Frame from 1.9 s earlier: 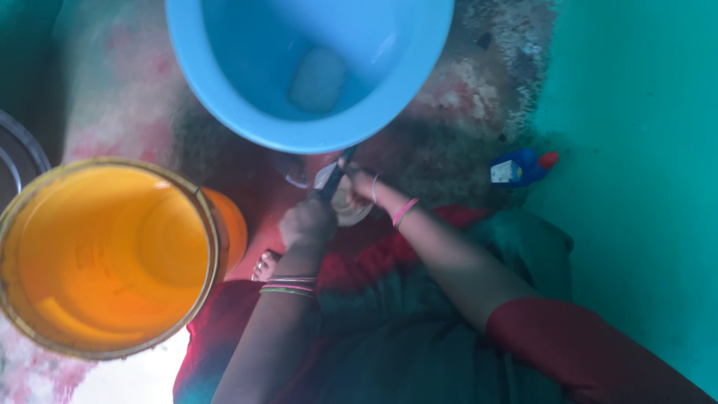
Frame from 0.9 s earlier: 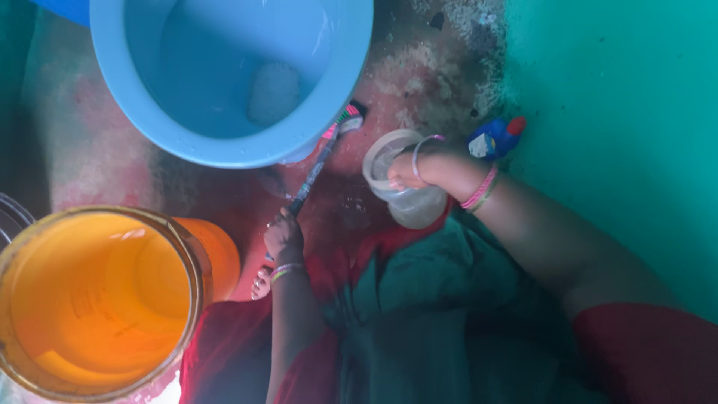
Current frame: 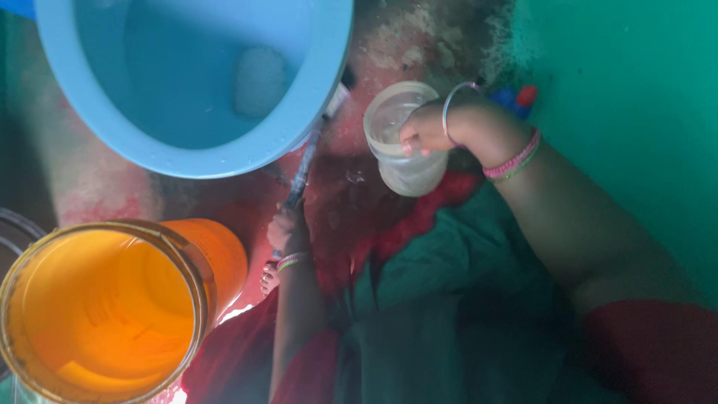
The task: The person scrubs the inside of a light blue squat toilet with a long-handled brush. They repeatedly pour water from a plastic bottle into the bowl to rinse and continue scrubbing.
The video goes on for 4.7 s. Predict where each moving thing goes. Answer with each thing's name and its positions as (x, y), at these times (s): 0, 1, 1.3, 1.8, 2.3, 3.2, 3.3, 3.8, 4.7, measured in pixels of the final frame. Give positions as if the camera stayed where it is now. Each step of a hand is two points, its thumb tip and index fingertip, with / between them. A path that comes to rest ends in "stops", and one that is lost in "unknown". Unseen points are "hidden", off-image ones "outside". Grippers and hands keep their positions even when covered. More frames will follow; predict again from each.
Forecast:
long-handled brush with pink and green bristles: (304, 171) (298, 198) (306, 183) (310, 206) (268, 239) (258, 186) (241, 191) (131, 235) (218, 200)
clear plastic jar: (406, 139) (412, 146) (403, 143) (391, 166) (356, 208) (328, 228) (331, 234) (341, 313) outside
left hand: (298, 205)/(286, 220) (291, 238)/(278, 260) (302, 222)/(290, 236) (303, 256)/(295, 258) (295, 252)/(297, 252) (284, 212)/(249, 197) (277, 208)/(239, 197) (222, 252)/(127, 258) (248, 256)/(218, 202)
right hand: (409, 151)/(408, 155) (404, 167)/(410, 163) (403, 162)/(404, 160) (394, 164)/(391, 165) (365, 189)/(364, 192) (355, 206)/(356, 204) (345, 210)/(351, 207) (307, 201)/(322, 188) outside

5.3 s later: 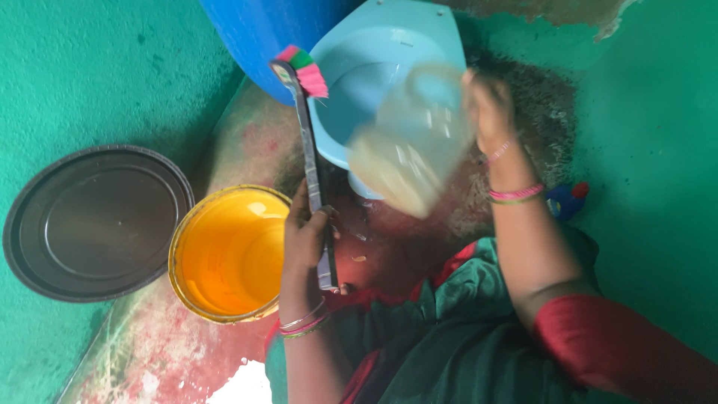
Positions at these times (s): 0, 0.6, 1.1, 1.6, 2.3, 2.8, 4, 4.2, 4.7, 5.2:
long-handled brush with pink and green bristles: (311, 171) (315, 163) (332, 149) (389, 107) (362, 126) (364, 91) (373, 101) (388, 67) (406, 50) (416, 48)
clear plastic jar: (413, 140) (370, 226) (374, 242) (365, 241) stops
left hand: (328, 211)/(310, 176) (336, 208)/(315, 174) (350, 197)/(331, 168) (413, 184)/(383, 165) (283, 169)/(285, 162) (298, 173)/(296, 165) (316, 163)/(319, 161) (319, 162)/(321, 161) stops
right hand: (463, 76)/(465, 98) (377, 244)/(374, 243) (371, 260)/(359, 252) (381, 155)/(377, 145) (383, 145)/(390, 133) (377, 108)/(387, 102) (395, 118)/(402, 112) (390, 81)/(400, 76) (409, 69)/(420, 67) (418, 62)/(429, 58)

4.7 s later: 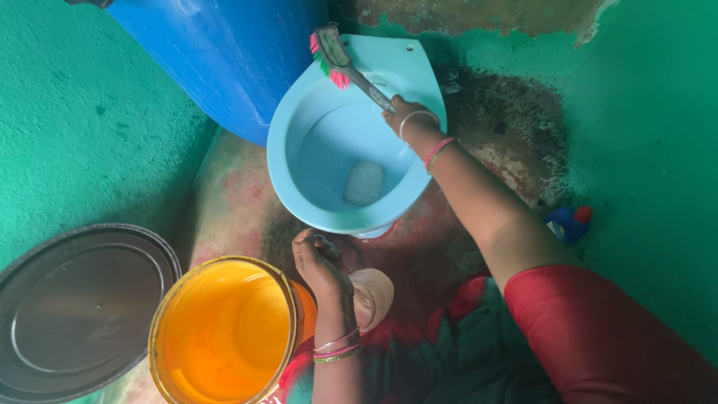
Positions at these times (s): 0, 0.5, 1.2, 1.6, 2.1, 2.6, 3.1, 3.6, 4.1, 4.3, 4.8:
long-handled brush with pink and green bristles: (376, 95) (385, 90) (424, 68) (333, 163) (458, 78) (452, 172) (479, 174) (515, 164) (500, 165) (498, 181) (472, 149)
left hand: (306, 236)/(310, 232) (309, 234)/(311, 231) (303, 235)/(305, 231) (310, 234)/(312, 229) (310, 235)/(312, 231) (304, 234)/(304, 229) (300, 238)/(302, 232) (290, 241)/(294, 237) (303, 239)/(305, 235) (304, 237)/(307, 232) (311, 234)/(313, 229)
right hand: (383, 113)/(394, 108) (391, 104)/(401, 97) (422, 87)/(427, 86) (357, 179)/(363, 167) (460, 97)/(470, 91) (471, 192)/(479, 189) (493, 201)/(504, 197) (520, 199)/(532, 194) (508, 188)/(521, 181) (513, 212)/(523, 192) (481, 179)/(492, 163)

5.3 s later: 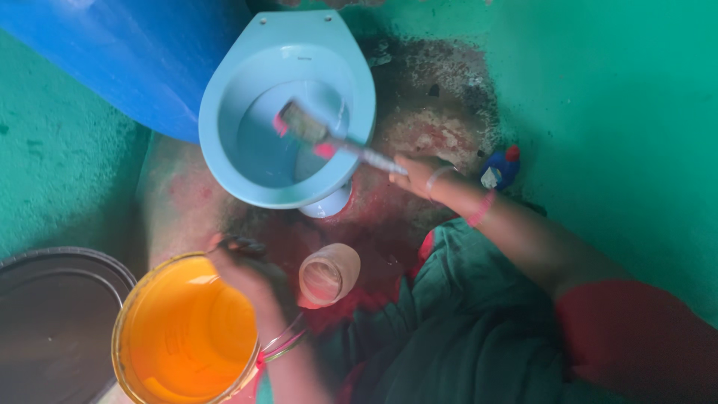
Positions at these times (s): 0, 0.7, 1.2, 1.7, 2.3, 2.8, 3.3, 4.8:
long-handled brush with pink and green bristles: (376, 159) (341, 186) (252, 206) (250, 224) (240, 233) (219, 232) (209, 217) (294, 281)
left hand: (212, 239)/(226, 243) (161, 300)/(162, 296) (196, 261)/(196, 258) (277, 233)/(269, 231) (276, 238)/(274, 233) (262, 233)/(257, 230) (254, 229)/(247, 226) (311, 291)/(301, 282)
right hand: (390, 178)/(399, 167) (357, 200)/(327, 173) (293, 229)/(282, 201) (299, 255)/(276, 224) (305, 280)/(283, 232) (308, 262)/(289, 230) (294, 268)/(278, 240) (317, 204)/(302, 186)

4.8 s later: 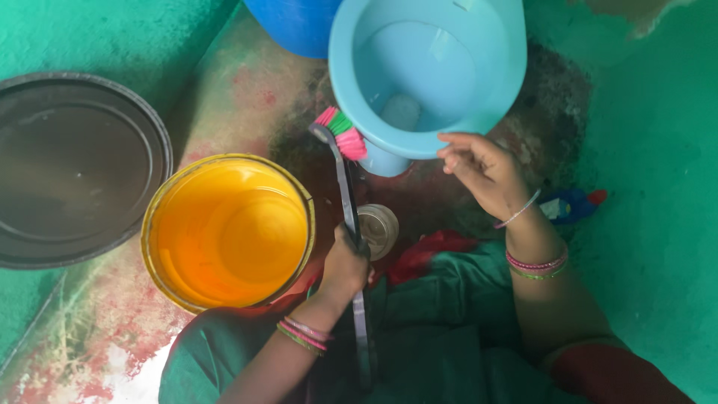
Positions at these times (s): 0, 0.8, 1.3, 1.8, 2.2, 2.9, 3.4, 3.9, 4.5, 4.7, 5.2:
long-handled brush with pink and green bristles: (350, 222) (341, 245) (339, 198) (336, 205) (366, 202) (320, 203) (282, 100) (344, 187) (344, 190) (341, 212) (379, 214)
left hand: (364, 240)/(354, 227) (348, 254)/(347, 249) (348, 182)/(354, 193) (342, 178)/(349, 189) (369, 219)/(366, 185) (333, 223)/(316, 196) (290, 116)/(285, 107) (355, 180)/(347, 174) (351, 192)/(336, 176) (349, 206)/(343, 197) (386, 200)/(389, 204)
right hand: (446, 160)/(438, 135) (479, 144)/(473, 126) (487, 142)/(478, 125) (459, 145)/(448, 129) (438, 151)/(428, 137) (442, 151)/(431, 136) (427, 172)/(419, 152) (421, 167)/(411, 148) (428, 164)/(419, 148) (434, 157)/(423, 142) (443, 143)/(432, 130)

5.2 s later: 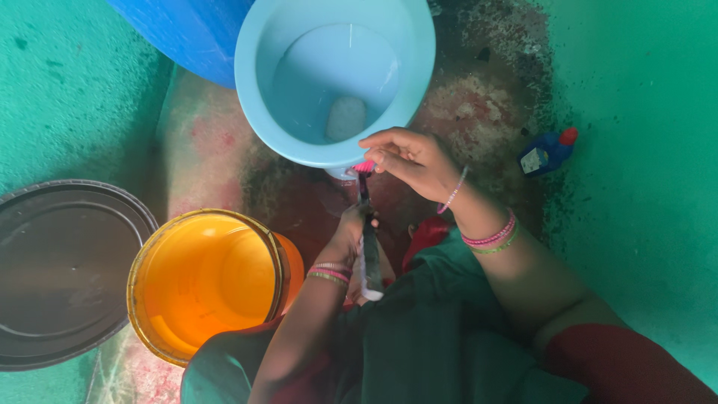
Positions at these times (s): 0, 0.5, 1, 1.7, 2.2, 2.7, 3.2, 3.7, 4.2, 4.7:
long-handled brush with pink and green bristles: (367, 222) (306, 226) (305, 134) (256, 178) (294, 193) (304, 173) (240, 177) (333, 101) (347, 144) (365, 127)
clear plastic jar: (376, 275) (376, 275) (376, 275) (376, 275) (376, 275) (376, 275) (376, 275) (350, 270) (326, 265) (330, 236)
left hand: (370, 207)/(373, 209) (299, 216)/(281, 206) (308, 199)/(286, 170) (292, 217)/(299, 203) (177, 212)/(129, 207) (146, 235)/(105, 222) (178, 212)/(138, 195) (331, 237)/(339, 224) (355, 226)/(357, 206) (343, 252)/(333, 224)
right hand: (374, 157)/(362, 146) (337, 286)/(326, 219) (336, 191)/(334, 159) (323, 262)/(314, 265) (303, 211)/(295, 210) (308, 180)/(307, 185) (257, 202)/(262, 196) (362, 171)/(355, 136) (359, 160)/(352, 163) (371, 146)/(371, 153)

